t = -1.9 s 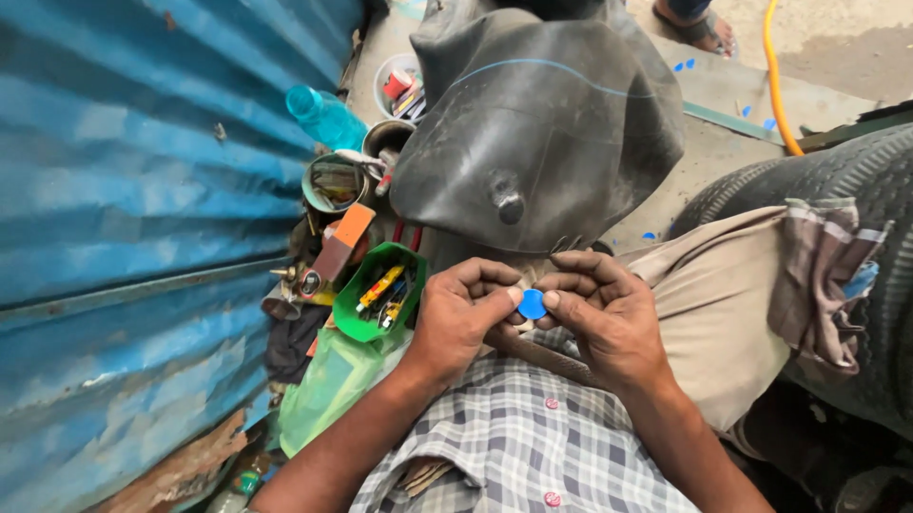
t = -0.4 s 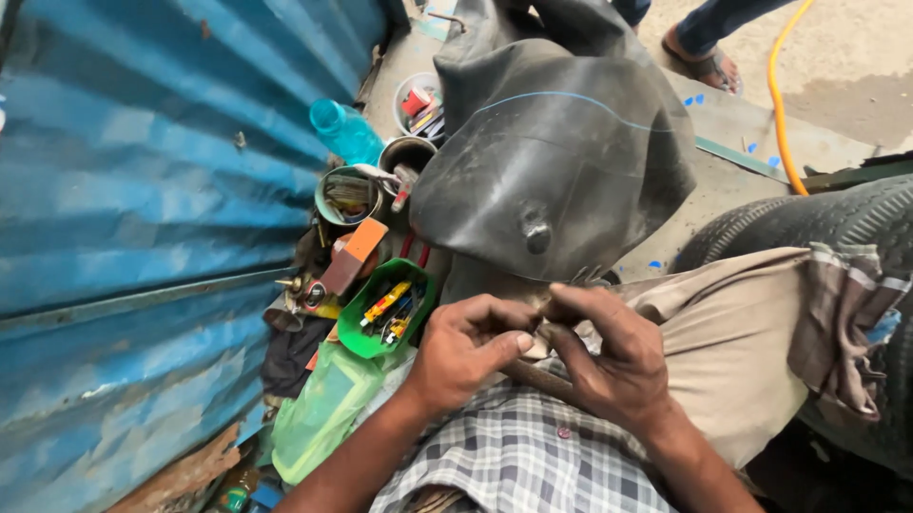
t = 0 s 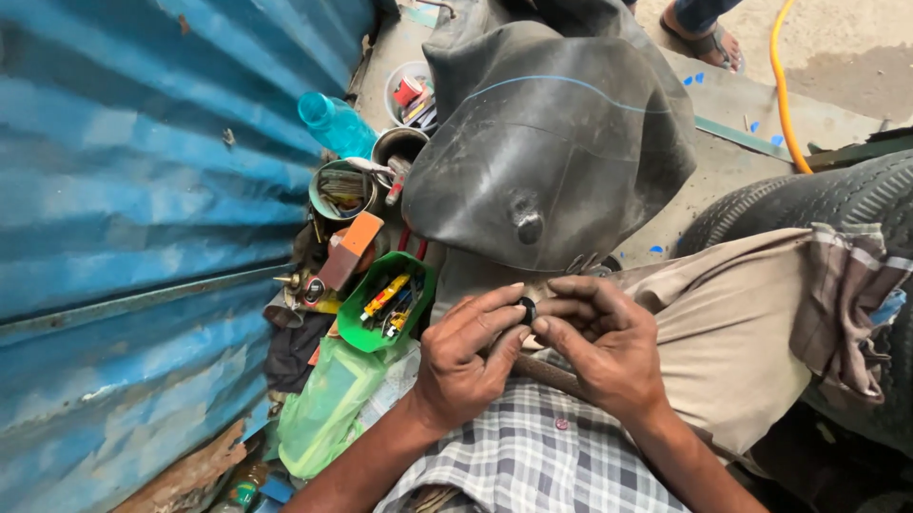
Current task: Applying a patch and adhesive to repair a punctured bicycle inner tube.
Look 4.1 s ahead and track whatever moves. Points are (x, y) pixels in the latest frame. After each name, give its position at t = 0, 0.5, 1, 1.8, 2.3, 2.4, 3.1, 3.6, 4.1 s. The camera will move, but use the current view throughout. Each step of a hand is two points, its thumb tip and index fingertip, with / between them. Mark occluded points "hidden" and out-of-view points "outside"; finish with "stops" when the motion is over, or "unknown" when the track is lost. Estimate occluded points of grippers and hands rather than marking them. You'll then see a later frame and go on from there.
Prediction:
small round tube patch: (526, 309) (520, 294) (514, 290) (501, 283) (501, 281) (501, 280) (509, 293) (508, 299) (533, 303)
blue patch backing film: hidden hidden hidden hidden hidden hidden (527, 286) (579, 294) (732, 146)
left hand: (521, 332)/(521, 311) (523, 318)/(523, 301) (517, 311)/(518, 294) (504, 306)/(504, 284) (506, 304)/(506, 282) (508, 304)/(508, 282) (504, 307)/(509, 288) (488, 297)/(501, 296) (510, 302)/(520, 295)
right hand: (549, 325)/(552, 288) (541, 308)/(545, 280) (533, 302)/(537, 273) (524, 296)/(530, 263) (523, 290)/(530, 258) (524, 290)/(532, 258) (523, 297)/(530, 267) (633, 289)/(633, 264) (565, 310)/(570, 264)

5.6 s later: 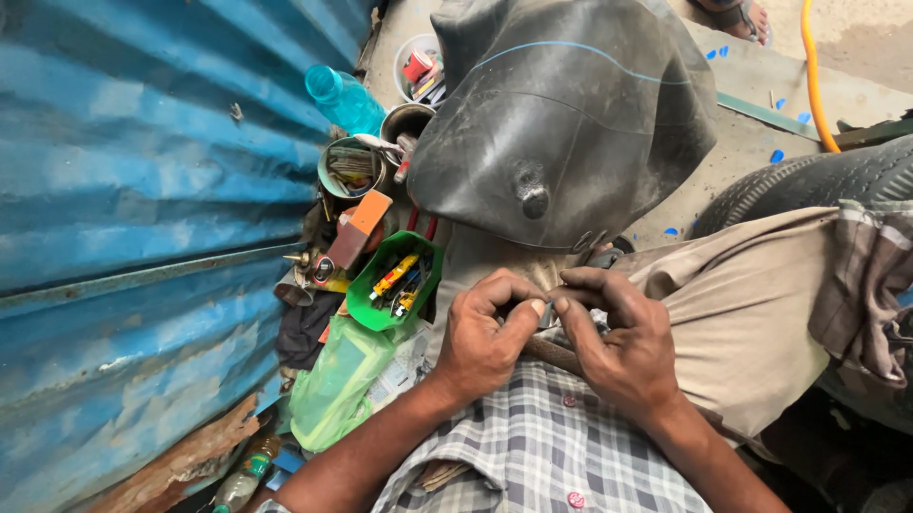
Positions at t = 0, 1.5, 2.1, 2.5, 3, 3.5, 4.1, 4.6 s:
black rubber inner tube: (564, 121) (511, 141) (489, 122) (489, 120) (487, 118) (485, 121) (503, 120) (494, 124)
small round tube patch: (548, 309) (569, 248) (505, 186) (501, 189) (496, 188) (489, 188) stops
left hand: (537, 304)/(544, 304) (461, 252)/(478, 255) (429, 204)/(458, 195) (434, 203)/(464, 201) (433, 205)/(463, 205) (432, 209)/(458, 198) (421, 191)/(443, 164) (415, 194)/(438, 164)
right hand: (561, 305)/(567, 276) (588, 248)/(604, 191) (523, 176)/(523, 124) (520, 175)/(520, 124) (514, 176)/(512, 127) (493, 193)/(519, 108) (482, 197)/(501, 77) (480, 201)/(496, 88)

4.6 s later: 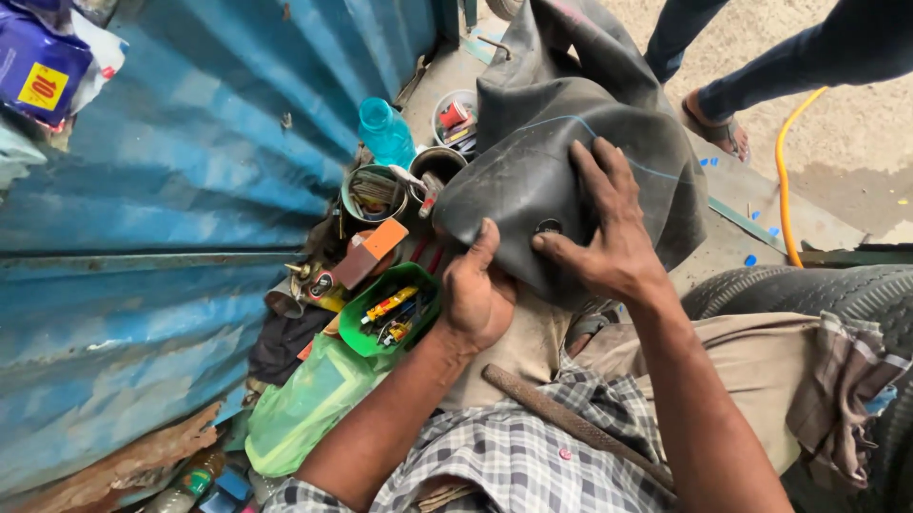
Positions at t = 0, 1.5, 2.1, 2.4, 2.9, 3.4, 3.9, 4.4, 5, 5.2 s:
black rubber inner tube: (564, 178) (562, 171) (562, 176) (549, 172) (545, 173) (543, 166) (553, 167) (561, 165) stops
left hand: (480, 223)/(502, 200) (533, 272)/(540, 231) (532, 272)/(542, 234) (530, 269)/(536, 237) (528, 271)/(534, 235) (530, 265)/(534, 238) (540, 267)/(545, 242) (540, 268)/(544, 239) stops
right hand: (538, 244)/(579, 148) (564, 245)/(567, 143) (535, 238)/(559, 141) (551, 225)/(562, 149) (547, 227)/(561, 156) (550, 231)/(564, 158) (546, 223)/(575, 152) (551, 200)/(579, 154) (557, 229)/(575, 159) (563, 227)/(576, 165)

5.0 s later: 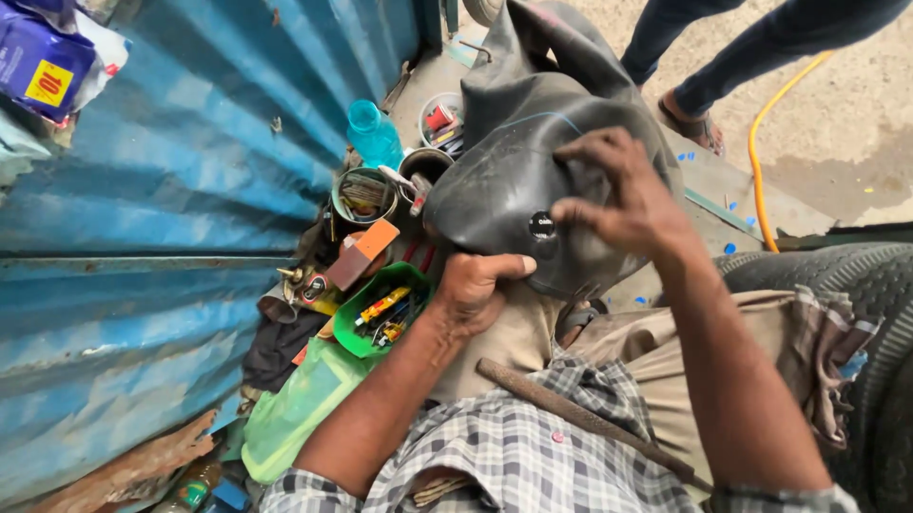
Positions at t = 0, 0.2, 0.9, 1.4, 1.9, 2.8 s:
black rubber inner tube: (549, 168) (548, 170) (568, 182) (550, 155) stops
small pink booklet: hidden hidden (768, 86) (721, 148) (410, 300) (383, 298)
left hand: (527, 268)/(530, 233) (528, 268)/(530, 232) (530, 276)/(529, 229) (411, 273)/(428, 257) (365, 287)/(384, 264) (297, 310)/(317, 255)
right hand: (546, 224)/(558, 156) (551, 222)/(559, 161) (769, 180)/(769, 152) (719, 166)/(724, 132) (553, 264)/(551, 223) (431, 316)/(403, 274)

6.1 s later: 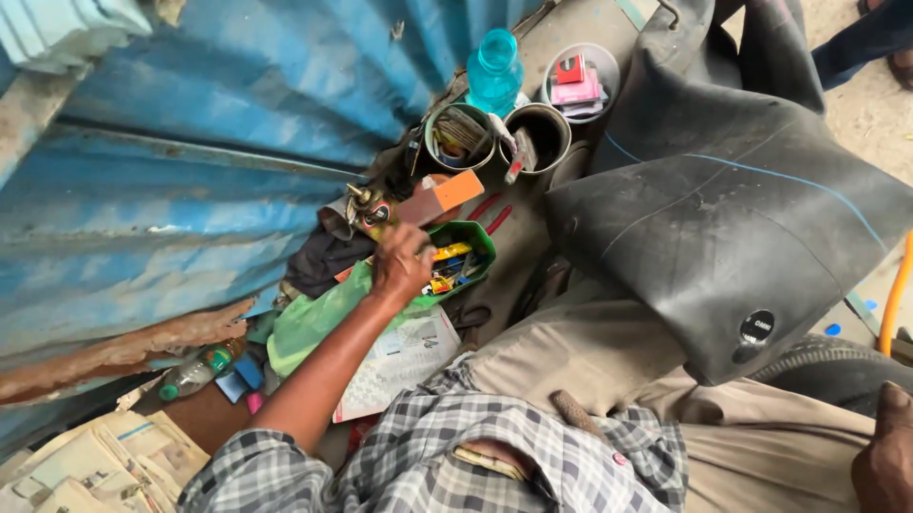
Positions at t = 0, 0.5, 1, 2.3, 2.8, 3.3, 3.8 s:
black rubber inner tube: (728, 207) (728, 207) (728, 207) hidden hidden outside outside
left hand: (426, 250)/(420, 236) (431, 165)/(446, 169) (675, 286)/(745, 289) unknown

